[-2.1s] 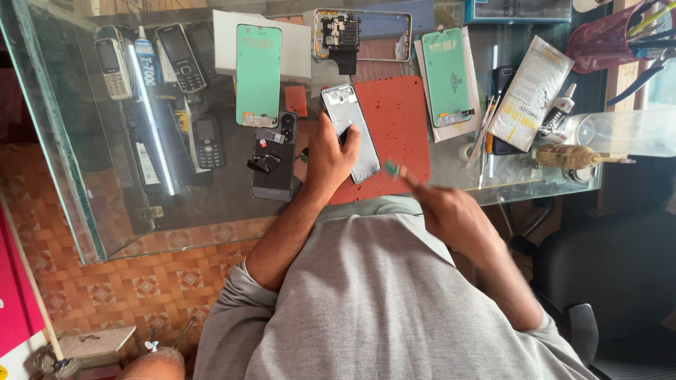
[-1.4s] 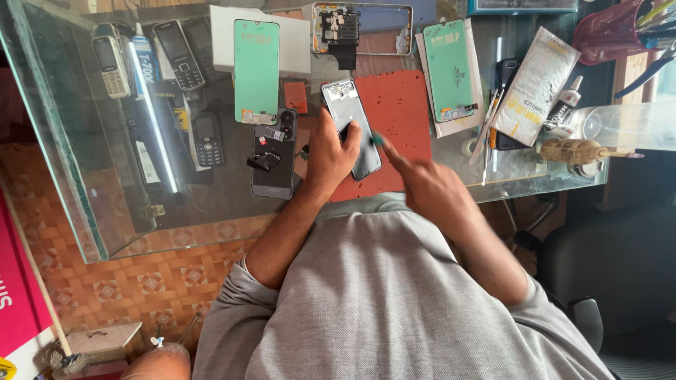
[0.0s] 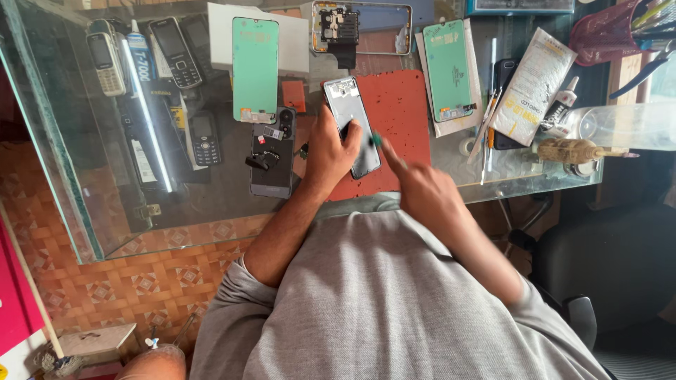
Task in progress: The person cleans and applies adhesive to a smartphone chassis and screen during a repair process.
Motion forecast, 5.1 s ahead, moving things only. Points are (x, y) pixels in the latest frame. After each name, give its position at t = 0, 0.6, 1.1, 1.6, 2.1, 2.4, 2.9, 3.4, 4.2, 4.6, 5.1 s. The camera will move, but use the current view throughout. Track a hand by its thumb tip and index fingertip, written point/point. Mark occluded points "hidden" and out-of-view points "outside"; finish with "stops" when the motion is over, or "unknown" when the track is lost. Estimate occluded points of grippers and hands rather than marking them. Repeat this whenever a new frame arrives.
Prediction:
smartphone chassis: (352, 127) (351, 125) (350, 128) (350, 128) (349, 127) (353, 133) (354, 148) (352, 150) stops
green toothbrush: (401, 169) (411, 183) (358, 118) (355, 114) (392, 115) (404, 123) stops
metal tweezers: (482, 127) (482, 127) (482, 127) (482, 127) (482, 127) (482, 127) (513, 126) (503, 144) (423, 126) (389, 114) (389, 118)
left hand: (355, 121)/(343, 106) (355, 123)/(343, 109) (355, 122)/(342, 99) (355, 121)/(341, 112) (354, 122)/(339, 102) (357, 119)/(342, 124) (361, 129)/(344, 121) stops
right hand: (408, 178)/(385, 138) (419, 199)/(408, 158) (366, 127)/(348, 88) (368, 128)/(343, 91) (387, 134)/(379, 92) (473, 128)/(487, 121) (497, 129)/(506, 121) (490, 147)/(494, 139) (413, 121)/(402, 105) (384, 124)/(369, 103) (384, 127)/(378, 111)

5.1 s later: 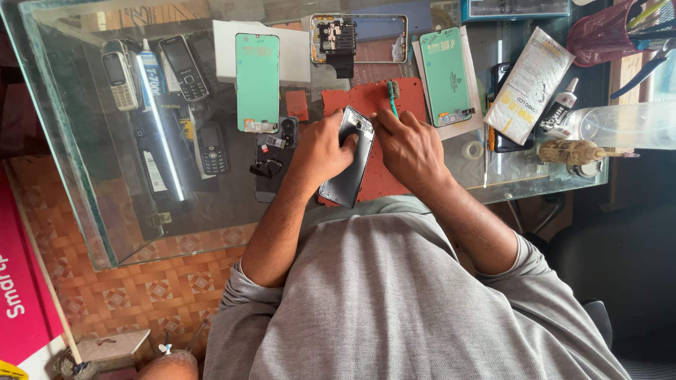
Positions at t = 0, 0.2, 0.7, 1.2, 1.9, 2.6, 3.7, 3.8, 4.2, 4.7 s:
smartphone chassis: (346, 157) (347, 156) (355, 158) (356, 158) (355, 157) (355, 157) (354, 155) stops
metal tweezers: (380, 121) (383, 125) (389, 131) (386, 120) (375, 116) (373, 116) (509, 129) (516, 134) (492, 135) (484, 151)
left hand: (355, 136)/(345, 128) (356, 135)/(346, 120) (363, 144)/(350, 112) (357, 141)/(347, 110) (358, 140)/(345, 114) (358, 141)/(345, 115) (365, 142)/(345, 123) (366, 135)/(347, 117) (361, 133)/(348, 118) (357, 132)/(342, 118)
right hand: (381, 130)/(374, 116) (387, 135)/(382, 122) (396, 142)/(386, 130) (387, 126)/(381, 122) (385, 121)/(370, 105) (384, 126)/(372, 108) (485, 146)/(493, 116) (501, 141)/(508, 120) (477, 144)/(487, 127) (402, 137)/(402, 114)

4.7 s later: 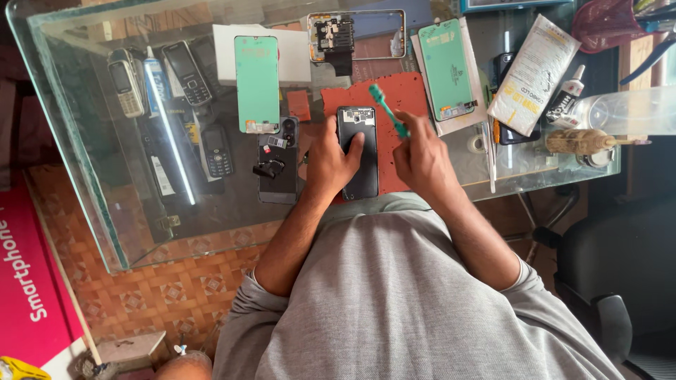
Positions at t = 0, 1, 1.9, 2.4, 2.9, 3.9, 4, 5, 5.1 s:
smartphone chassis: (358, 153) (351, 153) (353, 154) (351, 153) (350, 150) (351, 150) (349, 150) (351, 143) (348, 128)
green toothbrush: (399, 126) (387, 125) (421, 140) (403, 127) (416, 136) (404, 124) (413, 136) (441, 140) (437, 128)
left hand: (360, 135)/(345, 122) (360, 129)/(342, 118) (366, 140)/(357, 126) (365, 139)/(356, 127) (364, 137)/(354, 123) (363, 137)/(355, 121) (363, 136)/(355, 114) (363, 126)/(352, 108) (358, 116)/(341, 102)
right hand: (404, 137)/(403, 115) (387, 138)/(364, 116) (410, 140)/(392, 122) (414, 139)/(391, 118) (416, 141)/(394, 117) (412, 135)/(390, 108) (417, 142)/(394, 112) (440, 152)/(420, 124) (438, 140)/(423, 108)

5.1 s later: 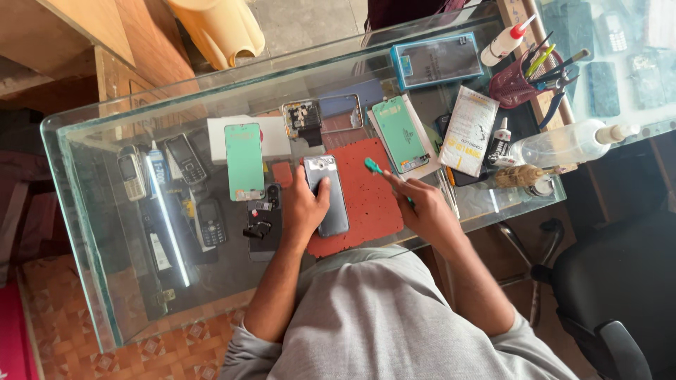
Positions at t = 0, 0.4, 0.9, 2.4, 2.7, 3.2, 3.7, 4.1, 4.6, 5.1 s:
smartphone chassis: (326, 195) (326, 194) (325, 195) (321, 191) (311, 179) (317, 203) (320, 200) (319, 199) (319, 195) (336, 210)
green toothbrush: (398, 187) (345, 174) (345, 179) (381, 239) (383, 221) (382, 217) (394, 229) (385, 219) (403, 191) (384, 177)
left hand: (334, 184)/(319, 175) (326, 180)/(311, 171) (324, 181)/(312, 173) (321, 178)/(308, 172) (305, 178)/(286, 171) (305, 201)/(300, 189) (309, 201)/(301, 193) (310, 203)/(301, 194) (306, 211)/(295, 198) (329, 211)/(325, 205)
right hand: (399, 196)/(382, 172) (349, 187)/(332, 162) (343, 190)/(327, 168) (384, 253)/(367, 224) (386, 235)/(370, 207) (384, 226)/(370, 198) (394, 237)/(376, 211) (379, 245)/(363, 212) (407, 211)/(394, 178) (387, 193)/(382, 166)

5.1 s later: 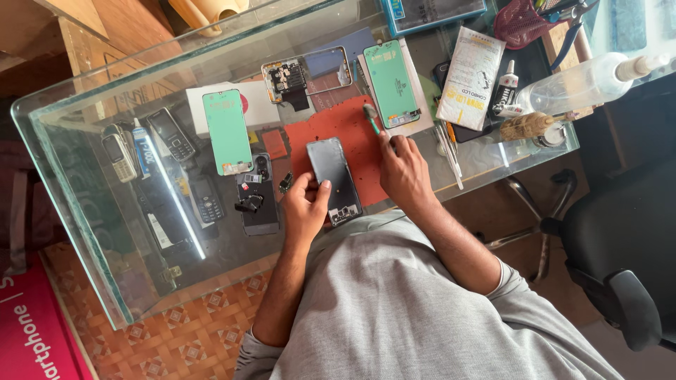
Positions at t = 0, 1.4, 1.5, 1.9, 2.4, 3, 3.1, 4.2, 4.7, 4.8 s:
black and white glue tube: (506, 91) (506, 91) (506, 91) (506, 91) (506, 91) (511, 96) (512, 98) (334, 206) (307, 205) (305, 206)
small white glue cap: (511, 66) (511, 66) (511, 66) (511, 66) (511, 66) (511, 66) (519, 72) (317, 234) (300, 236) (298, 237)
left hand: (327, 182)/(323, 176) (322, 170)/(315, 186) (322, 170)/(315, 186) (323, 170)/(315, 176) (319, 168)/(315, 166) (316, 169)/(313, 162) (317, 169)/(310, 161) (333, 179)/(348, 179) (302, 177)/(307, 175) (297, 179)/(301, 176)
right hand: (387, 158)/(381, 129) (412, 143)/(410, 114) (412, 143)/(409, 114) (411, 139)/(400, 115) (662, 71)/(657, 64) (506, 124)/(521, 110) (501, 122)/(507, 114) (394, 156)/(396, 144) (401, 151)/(405, 147) (399, 146)/(403, 141)

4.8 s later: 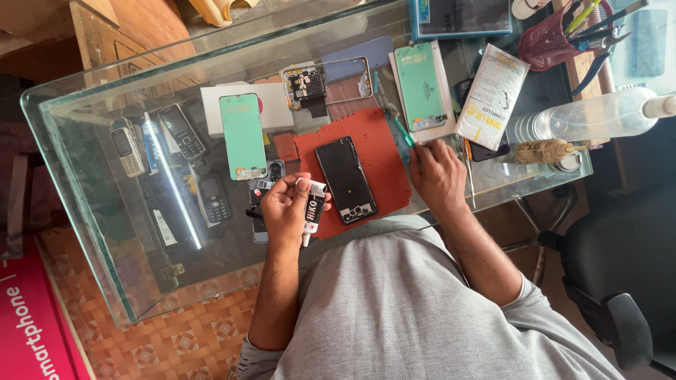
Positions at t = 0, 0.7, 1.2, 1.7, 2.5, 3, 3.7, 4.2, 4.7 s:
smartphone chassis: (346, 180) (346, 180) (346, 180) (346, 180) (346, 180) (346, 180) (343, 185) (332, 183) (335, 183)
black and white glue tube: (313, 208) (360, 205) (361, 194) (362, 198) (368, 191) (409, 154) (415, 159) (401, 155) (378, 146)
small white glue cap: (305, 240) (361, 238) (357, 202) (354, 193) (336, 195) (284, 154) stops
left hand: (307, 180)/(311, 178) (357, 183)/(358, 181) (358, 184)/(353, 182) (354, 195)/(351, 194) (339, 195)/(334, 198) (290, 153)/(282, 153) (351, 176)/(313, 153) (327, 160)/(318, 164) (330, 157)/(325, 142)
right hand: (411, 153)/(416, 148) (369, 190)/(365, 185) (366, 189)/(366, 180) (359, 204)/(355, 183) (365, 199)/(356, 188) (418, 155)/(403, 149) (428, 160)/(409, 158) (407, 156)/(395, 150) (377, 150)/(372, 143)

